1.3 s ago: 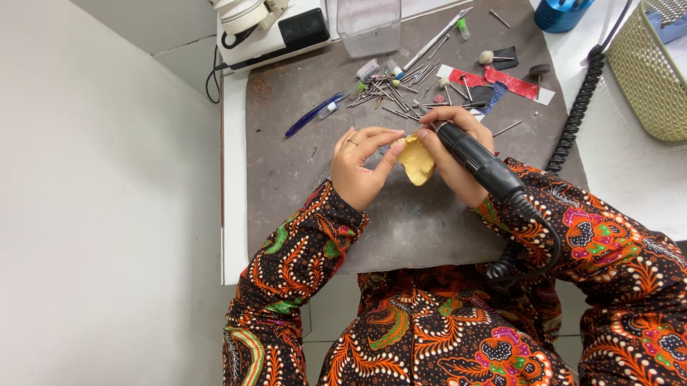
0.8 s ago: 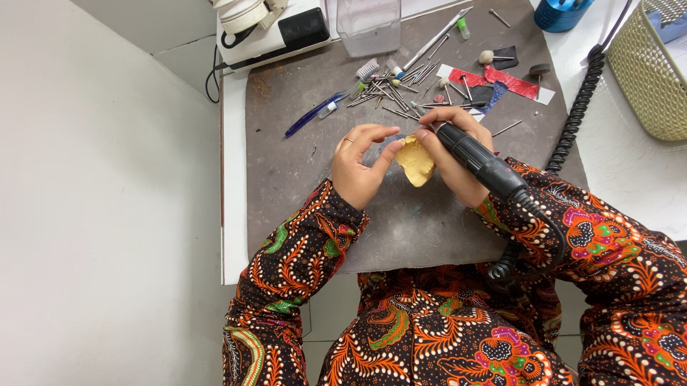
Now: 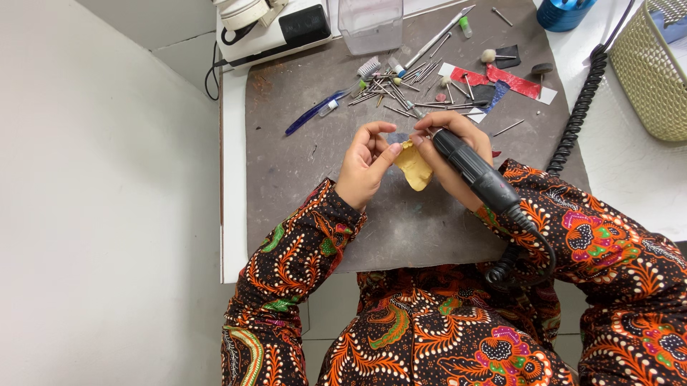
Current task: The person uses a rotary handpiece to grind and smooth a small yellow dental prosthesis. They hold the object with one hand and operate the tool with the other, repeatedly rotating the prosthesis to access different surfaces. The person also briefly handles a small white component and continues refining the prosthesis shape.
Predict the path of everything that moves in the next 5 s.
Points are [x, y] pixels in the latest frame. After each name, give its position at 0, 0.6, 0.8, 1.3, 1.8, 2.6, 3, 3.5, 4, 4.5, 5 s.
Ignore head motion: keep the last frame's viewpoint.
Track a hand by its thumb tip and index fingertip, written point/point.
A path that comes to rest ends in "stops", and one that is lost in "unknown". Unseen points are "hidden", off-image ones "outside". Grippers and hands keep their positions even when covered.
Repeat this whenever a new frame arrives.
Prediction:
yellow dental model: [414, 164] [398, 130] [399, 132] [400, 134] [397, 144] [407, 147] [404, 162] [405, 157] [405, 158] [405, 153] [405, 144]
black rotary handpiece: [473, 170] [480, 161] [479, 172] [478, 180] [468, 181] [489, 142] [484, 158] [487, 156] [486, 163] [485, 170] [487, 189]
left hand: [398, 147]/[394, 128] [392, 143]/[379, 118] [396, 148]/[381, 118] [400, 154]/[383, 125] [396, 144]/[382, 119] [368, 154]/[391, 116] [392, 157]/[396, 126] [392, 155]/[396, 119] [372, 143]/[392, 111] [384, 139]/[394, 122] [396, 155]/[394, 128]
right hand: [417, 141]/[421, 128] [414, 140]/[426, 111] [416, 145]/[429, 117] [416, 157]/[432, 131] [412, 144]/[419, 132] [424, 132]/[421, 121] [417, 140]/[418, 128] [421, 136]/[420, 126] [424, 136]/[427, 123] [424, 136]/[435, 119] [424, 154]/[441, 135]

